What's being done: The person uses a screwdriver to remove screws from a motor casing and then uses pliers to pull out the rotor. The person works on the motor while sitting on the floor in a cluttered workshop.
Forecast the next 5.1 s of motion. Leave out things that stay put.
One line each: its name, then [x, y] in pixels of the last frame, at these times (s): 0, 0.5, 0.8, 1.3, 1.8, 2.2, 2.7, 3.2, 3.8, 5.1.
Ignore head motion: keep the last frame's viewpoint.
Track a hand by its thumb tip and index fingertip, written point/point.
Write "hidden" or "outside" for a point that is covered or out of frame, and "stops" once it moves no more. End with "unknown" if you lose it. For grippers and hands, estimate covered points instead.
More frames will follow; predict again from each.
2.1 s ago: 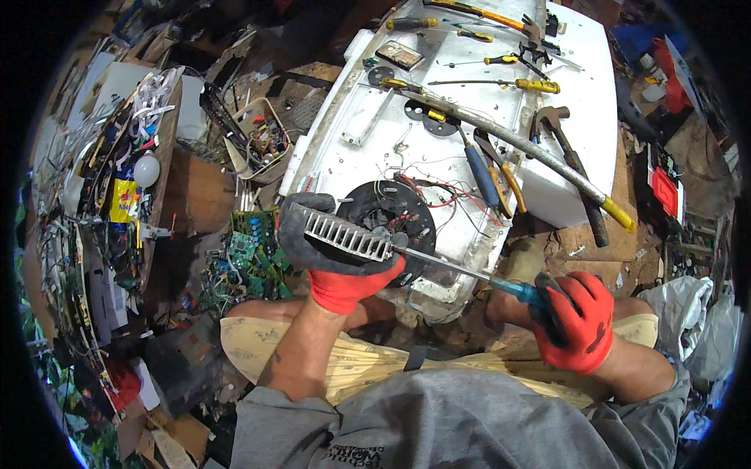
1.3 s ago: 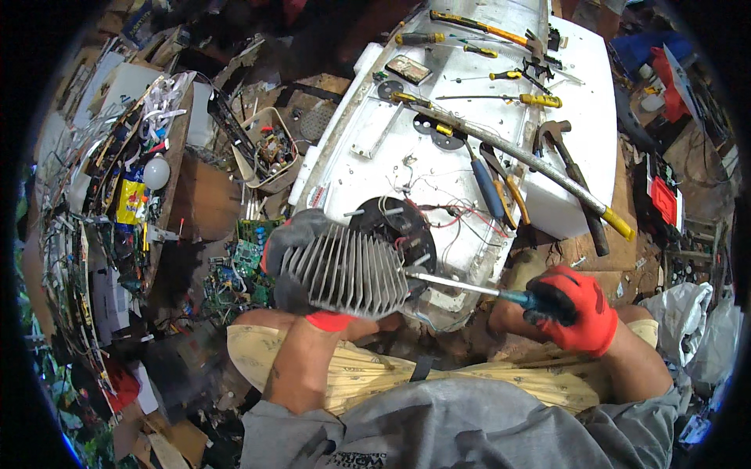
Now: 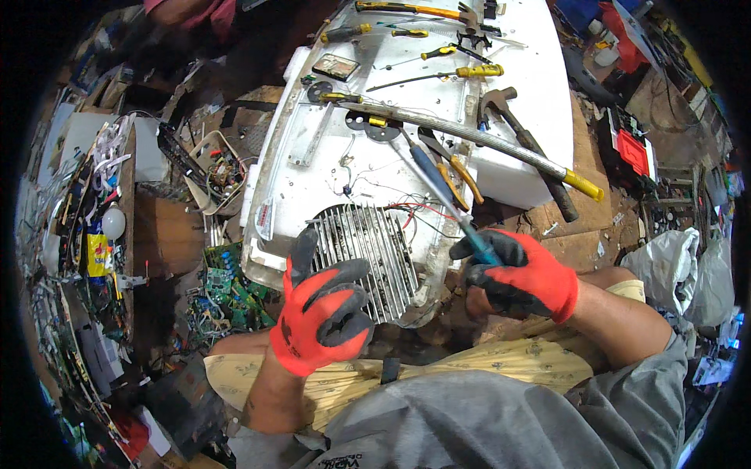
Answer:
finned aluminum heat sink: [363, 260] [372, 256] [369, 258] [378, 253] [377, 258] stops
long teal-handled screwdriver: [461, 222] [414, 212] [388, 221] [412, 237] [484, 294] [475, 304] [472, 307] [472, 307] [477, 297] [476, 296]
left hand: [357, 322]/[363, 324] [361, 311]/[358, 300] [383, 307]/[364, 260] [397, 281]/[366, 213] [381, 276]/[373, 219] [375, 278]/[369, 218] [377, 280]/[372, 220] [376, 280]/[365, 218] [381, 279]/[372, 220] [382, 276]/[367, 216]
right hand: [485, 279]/[465, 260] [414, 248]/[410, 254] [401, 275]/[398, 262] [431, 283]/[418, 254] [531, 337]/[516, 297] [525, 344]/[510, 308] [523, 344]/[510, 308] [524, 345]/[513, 308] [537, 305]/[531, 307] [534, 320]/[523, 300]

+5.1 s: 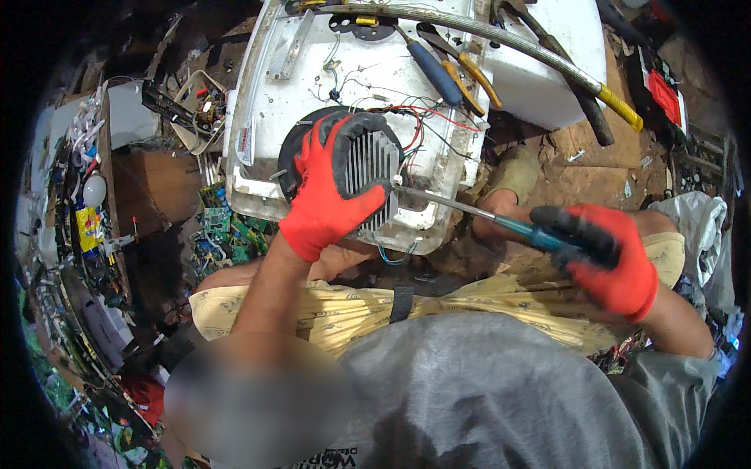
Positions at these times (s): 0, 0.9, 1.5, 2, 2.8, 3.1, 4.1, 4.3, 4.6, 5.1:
left hand: [378, 193]/[355, 122] [384, 190]/[353, 119] [388, 186]/[358, 119] [380, 185]/[357, 115] [389, 188]/[367, 116] [383, 184]/[362, 113] [388, 179]/[354, 118] [389, 177]/[354, 116] [388, 176]/[351, 114] [382, 172]/[331, 109]
right hand: [567, 258]/[554, 230] [563, 260]/[557, 230] [568, 278]/[545, 261] [567, 250]/[547, 204] [576, 262]/[559, 242] [566, 278]/[553, 231] [558, 266]/[562, 229] [562, 268]/[556, 222] [567, 256]/[551, 233] [557, 264]/[547, 223]

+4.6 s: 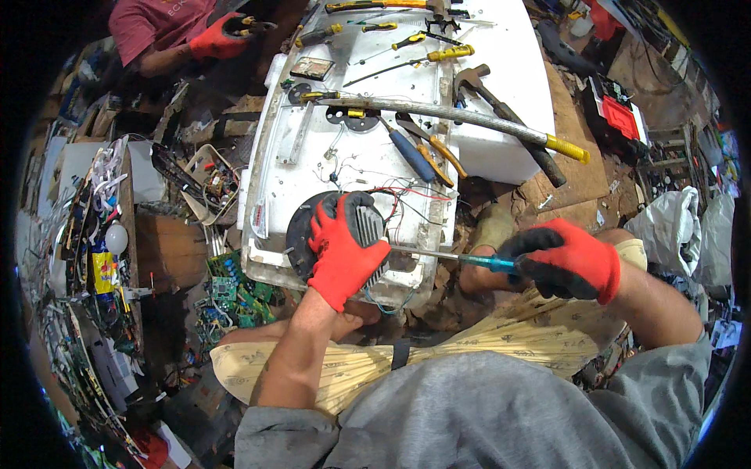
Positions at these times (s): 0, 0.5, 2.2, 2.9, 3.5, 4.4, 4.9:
long teal-handled screwdriver: [462, 258] [466, 254] [480, 241] [462, 244] [498, 235] [469, 236] [464, 239]
left hand: [382, 245]/[349, 195] [377, 242]/[333, 191] [343, 228]/[345, 192] [365, 247]/[346, 195] [378, 250]/[357, 194] [348, 239]/[333, 188] [437, 180]/[472, 157]
right hand: [527, 282]/[513, 268] [523, 291]/[506, 260] [551, 206]/[543, 178] [556, 234]/[549, 218] [571, 231]/[565, 215] [556, 244]/[551, 219] [539, 256]/[534, 229]

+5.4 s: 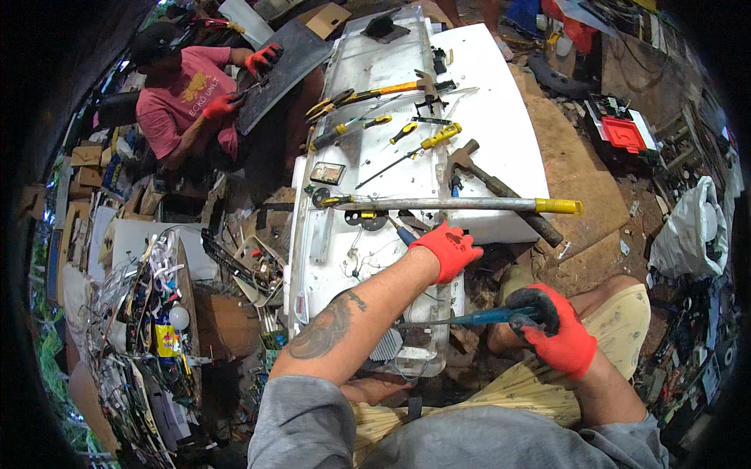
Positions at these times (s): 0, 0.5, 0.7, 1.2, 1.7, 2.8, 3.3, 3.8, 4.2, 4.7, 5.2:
long teal-handled screwdriver: [458, 320] [457, 320] [456, 320] [458, 316] [459, 315] [438, 319] stops
orange-handled pliers: [417, 224] [393, 223] [379, 223] [308, 329] [317, 326] [305, 333] [325, 332] [328, 334] [330, 336] [329, 328] [336, 331]
left hand: [449, 271]/[475, 255] [442, 234]/[456, 211] [368, 215]/[355, 194] [265, 327]/[264, 319] [301, 325]/[300, 317] [264, 339]/[259, 310] [285, 348]/[278, 312] [295, 348]/[283, 312] [319, 344]/[308, 325] [313, 333]/[296, 319] [318, 356]/[302, 341]
right hand: [523, 330]/[517, 302] [521, 330]/[514, 299] [522, 329]/[515, 299] [529, 322]/[526, 290] [531, 323]/[529, 286] [513, 332]/[503, 302] [515, 331]/[504, 302] [517, 333]/[504, 302] [511, 331]/[501, 304] [512, 331]/[502, 302] [517, 333]/[510, 297]

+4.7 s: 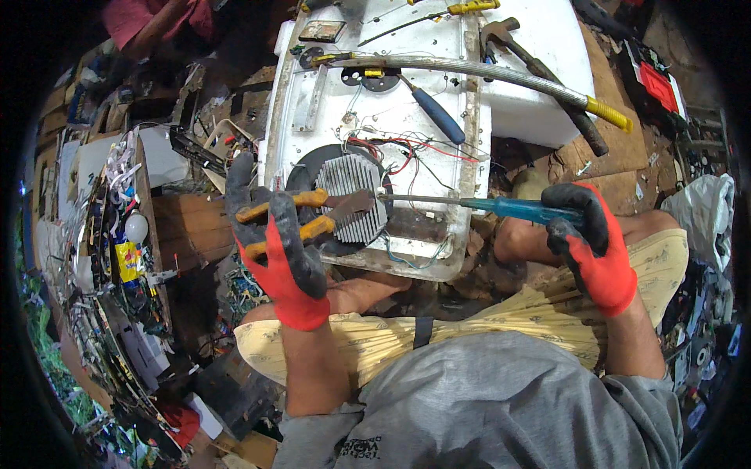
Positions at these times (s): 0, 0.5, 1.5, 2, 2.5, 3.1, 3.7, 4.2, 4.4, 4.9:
long teal-handled screwdriver: [465, 202] [465, 209] [461, 210] [458, 211] [459, 209] [464, 201] [464, 180] [469, 143] [470, 196] [458, 106]
orange-handled pliers: [315, 215] [322, 220] [328, 214] [324, 217] [321, 221] [323, 223] [325, 214] [327, 189] [349, 190] [230, 262]
left hand: [292, 222]/[268, 202] [300, 255]/[278, 236] [326, 275]/[320, 257] [329, 268]/[313, 244] [311, 272]/[283, 239] [323, 266]/[280, 215] [316, 253]/[291, 232] [320, 221]/[304, 194] [332, 205]/[290, 168] [167, 276]/[145, 250]
right hand: [565, 240]/[556, 200] [567, 244]/[561, 196] [565, 249]/[558, 203] [564, 249]/[555, 206] [562, 241]/[556, 206] [567, 243]/[558, 207] [567, 203]/[551, 159] [556, 130]/[534, 103] [537, 165]/[516, 150] [563, 100]/[542, 108]

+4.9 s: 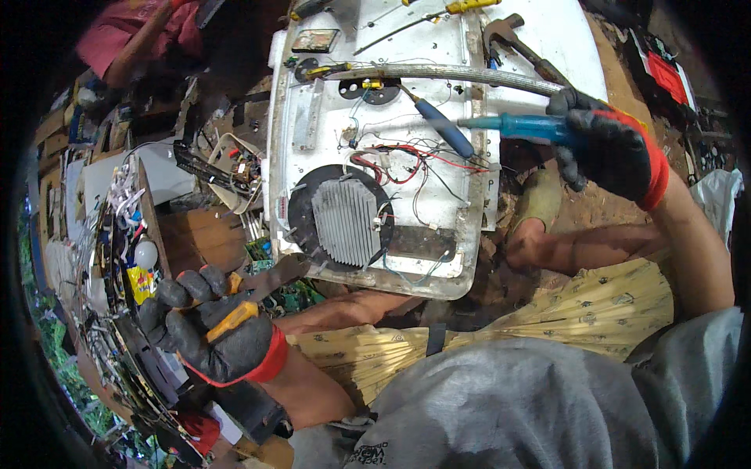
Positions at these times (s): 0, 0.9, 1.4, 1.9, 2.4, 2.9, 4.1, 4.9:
finned aluminum heat sink: [345, 220] [342, 224] [414, 228] [458, 190] [449, 224] [419, 226] [453, 257] [453, 257]
long teal-handled screwdriver: [466, 122] [385, 181] [471, 164] [497, 144] [472, 136] [431, 162] [457, 164] [435, 194]
orange-handled pliers: [241, 300] [298, 264] [300, 256] [346, 230] [319, 228] [294, 225] [369, 238] [367, 245]
round black fan with wires: [340, 218] [340, 218] [340, 218] [375, 218] [369, 203] [344, 188] stops
left hand: [180, 319]/[156, 295] [285, 242]/[270, 223] [279, 222]/[268, 208] [362, 224]/[333, 192] [393, 228]/[348, 186] [309, 216]/[277, 194] [370, 254]/[350, 227] [363, 239]/[341, 217]
right hand: [579, 116]/[557, 122] [371, 229]/[386, 219] [462, 216]/[467, 215] [503, 177]/[480, 183] [491, 186]/[477, 186] [451, 206]/[458, 187] [466, 215]/[473, 197] [443, 247]/[452, 231]

